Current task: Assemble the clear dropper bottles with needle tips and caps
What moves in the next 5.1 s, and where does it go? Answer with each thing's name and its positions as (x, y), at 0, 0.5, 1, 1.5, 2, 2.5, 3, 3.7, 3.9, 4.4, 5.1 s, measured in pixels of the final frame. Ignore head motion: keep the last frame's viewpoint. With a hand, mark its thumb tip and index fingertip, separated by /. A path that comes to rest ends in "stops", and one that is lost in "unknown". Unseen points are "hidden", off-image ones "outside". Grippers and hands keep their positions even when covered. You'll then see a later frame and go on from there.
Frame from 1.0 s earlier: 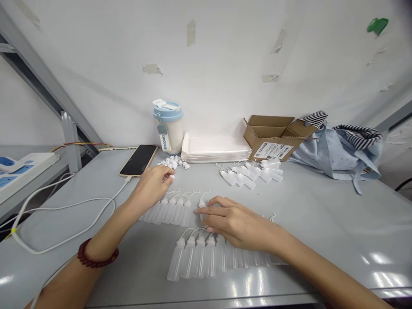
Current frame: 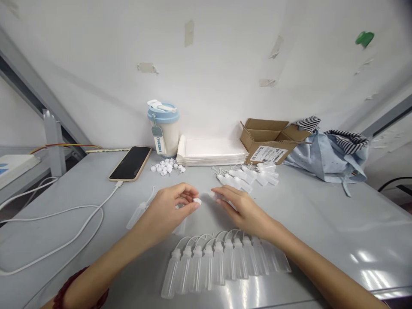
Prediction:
clear dropper bottle: (218, 197) (218, 203) (216, 207) (217, 209) (216, 212) (217, 213) (219, 212) (221, 211) (220, 211) (221, 214) (218, 214)
white needle-tip cap: (197, 201) (202, 196) (204, 204) (204, 206) (207, 210) (207, 211) (207, 210) (210, 210) (208, 209) (210, 211) (208, 213)
left hand: (200, 202)/(200, 198) (204, 196)/(204, 193) (208, 204)/(209, 204) (208, 207)/(206, 215) (208, 206)/(199, 225) (207, 208)/(198, 226) (209, 212)/(211, 213) (209, 212)/(217, 211) (211, 214)/(213, 206) (211, 214)/(214, 217) (212, 216)/(215, 225)
right hand: (220, 201)/(209, 195) (218, 200)/(207, 201) (217, 203)/(213, 198) (216, 205)/(212, 200) (216, 208)/(211, 203) (216, 209)/(213, 204) (218, 202)/(216, 199) (219, 201)/(217, 198) (218, 201)/(216, 198) (218, 203)/(215, 200) (214, 211)/(212, 207)

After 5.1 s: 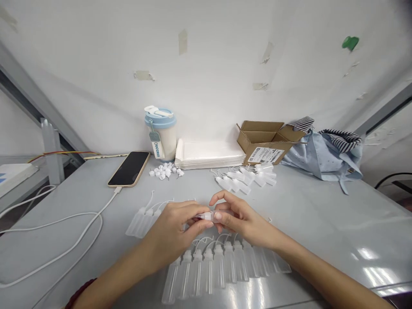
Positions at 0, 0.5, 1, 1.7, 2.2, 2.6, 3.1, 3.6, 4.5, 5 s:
clear dropper bottle: (216, 216) (219, 207) (219, 209) (218, 210) (218, 206) (222, 209) (244, 177) (253, 172) hidden hidden
left hand: (211, 219)/(214, 228) (210, 214)/(208, 223) (213, 217)/(204, 235) (212, 219)/(202, 240) (213, 212)/(202, 232) (213, 208)/(203, 232) (192, 183)/(188, 176) (180, 173)/(183, 174) (181, 184)/(187, 181) (179, 187)/(179, 187)
right hand: (213, 213)/(211, 209) (217, 210)/(213, 205) (217, 211)/(212, 210) (218, 204)/(218, 214) (217, 203)/(214, 209) (216, 209)/(218, 213) (237, 175)/(240, 178) (247, 168)/(245, 169) (266, 226)/(292, 236) (281, 248)/(298, 250)

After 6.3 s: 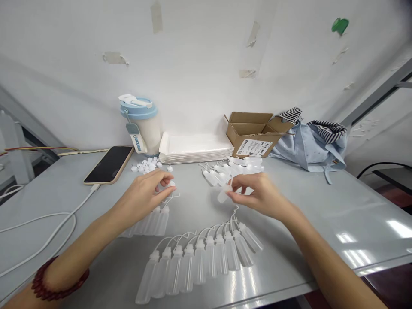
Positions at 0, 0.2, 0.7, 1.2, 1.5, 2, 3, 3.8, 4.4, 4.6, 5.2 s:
clear dropper bottle: (225, 193) (211, 200) (207, 204) (213, 198) (207, 210) (209, 217) (213, 217) (207, 203) (206, 199) (208, 198) (209, 216)
white needle-tip cap: (171, 184) (180, 193) (190, 202) (189, 223) (193, 208) (199, 214) (199, 212) (191, 201) (193, 200) (195, 205) (198, 223)
left hand: (176, 186)/(173, 183) (184, 195)/(181, 194) (193, 205)/(192, 205) (197, 222)/(191, 225) (199, 213)/(193, 211) (205, 220)/(201, 221) (203, 219)/(206, 212) (197, 204)/(197, 206) (196, 203)/(194, 209) (198, 203)/(190, 225) (188, 211)/(196, 220)
right hand: (230, 193)/(234, 196) (214, 200)/(215, 199) (203, 207)/(199, 202) (209, 204)/(203, 197) (205, 214)/(197, 209) (204, 216)/(198, 209) (207, 211)/(201, 204) (207, 212)/(205, 198) (211, 195)/(212, 206) (212, 201)/(206, 192) (213, 197)/(225, 219)

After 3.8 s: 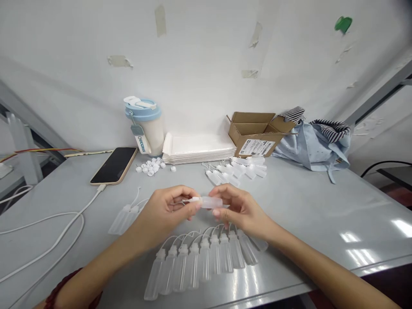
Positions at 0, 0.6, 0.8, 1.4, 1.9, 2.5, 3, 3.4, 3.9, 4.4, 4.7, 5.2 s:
clear dropper bottle: (212, 203) (211, 199) (213, 198) (214, 215) (213, 199) (212, 204) (222, 174) (228, 176) hidden hidden hidden hidden
clear dropper bottle: (258, 243) (258, 243) (258, 243) (258, 243) (258, 243) (258, 243) (258, 243) (258, 243) (258, 243) (258, 241) (258, 232) (229, 195)
white needle-tip cap: (196, 201) (198, 199) (200, 204) (203, 222) (199, 201) (202, 208) (211, 176) hidden hidden hidden hidden hidden
white needle-tip cap: hidden hidden hidden hidden hidden hidden hidden hidden (173, 177) (176, 184) stops
left hand: (202, 203)/(202, 206) (201, 203)/(199, 208) (203, 203)/(196, 224) (193, 211)/(201, 220) (201, 203)/(200, 212) (201, 211)/(197, 218) (175, 177)/(179, 172) (175, 173)/(179, 167) (176, 178)/(178, 173) (178, 188)/(180, 186) (175, 186)/(179, 188) (174, 185)/(180, 186)
right hand: (212, 211)/(209, 198) (216, 195)/(216, 206) (216, 201)/(210, 192) (218, 197)/(230, 218) (215, 202)/(213, 199) (216, 196)/(227, 213) (231, 174)/(226, 176) (239, 168)/(238, 162) (243, 229)/(263, 234) (251, 241)/(272, 240) (252, 230)/(270, 234) (229, 190)/(228, 199)

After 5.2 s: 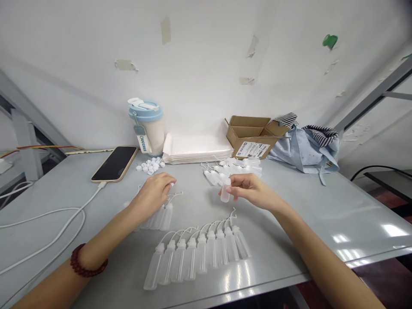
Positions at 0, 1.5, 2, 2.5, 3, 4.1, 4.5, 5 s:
clear dropper bottle: (226, 191) (212, 201) (211, 203) (211, 204) (214, 198) stops
white needle-tip cap: (173, 184) (203, 198) (199, 200) (200, 203) (201, 198) (202, 202) stops
left hand: (174, 183)/(179, 184) (201, 198)/(204, 199) (202, 199)/(202, 205) (203, 203)/(201, 209) (203, 202)/(203, 202) (202, 200)/(193, 225) (206, 206)/(203, 217) (206, 205)/(200, 223)
right hand: (226, 188)/(225, 196) (214, 198)/(204, 207) (210, 201)/(203, 201) (212, 202)/(212, 198) (211, 208)/(211, 197) (213, 206)/(212, 198) (213, 200)/(212, 198) (214, 201)/(211, 195)

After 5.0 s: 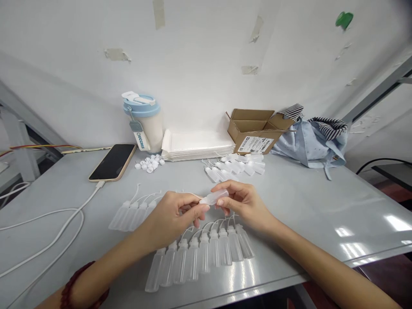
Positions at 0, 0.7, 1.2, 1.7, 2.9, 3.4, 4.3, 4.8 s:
clear dropper bottle: (216, 197) (218, 197) (219, 198) (217, 194) (227, 201) (232, 189) (236, 191) hidden
clear dropper bottle: (245, 243) (245, 243) (245, 243) (245, 243) (245, 243) (245, 243) (252, 239) (215, 200)
white needle-tip cap: (203, 202) (206, 203) (208, 203) (207, 199) (220, 195) (226, 185) (227, 187) hidden
white needle-tip cap: hidden hidden hidden hidden hidden hidden (153, 176) (184, 179)
left hand: (208, 205)/(202, 223) (207, 204)/(202, 225) (207, 204)/(200, 227) (206, 203)/(201, 208) (150, 173)/(154, 173) (149, 175)/(153, 177) (150, 175)/(154, 177) (188, 182)/(183, 176)
right hand: (216, 200)/(212, 194) (218, 197)/(214, 197) (219, 195)/(216, 195) (220, 191)/(216, 190) (231, 204)/(241, 214) (232, 194)/(244, 206) (248, 233)/(267, 232) (215, 201)/(221, 207)

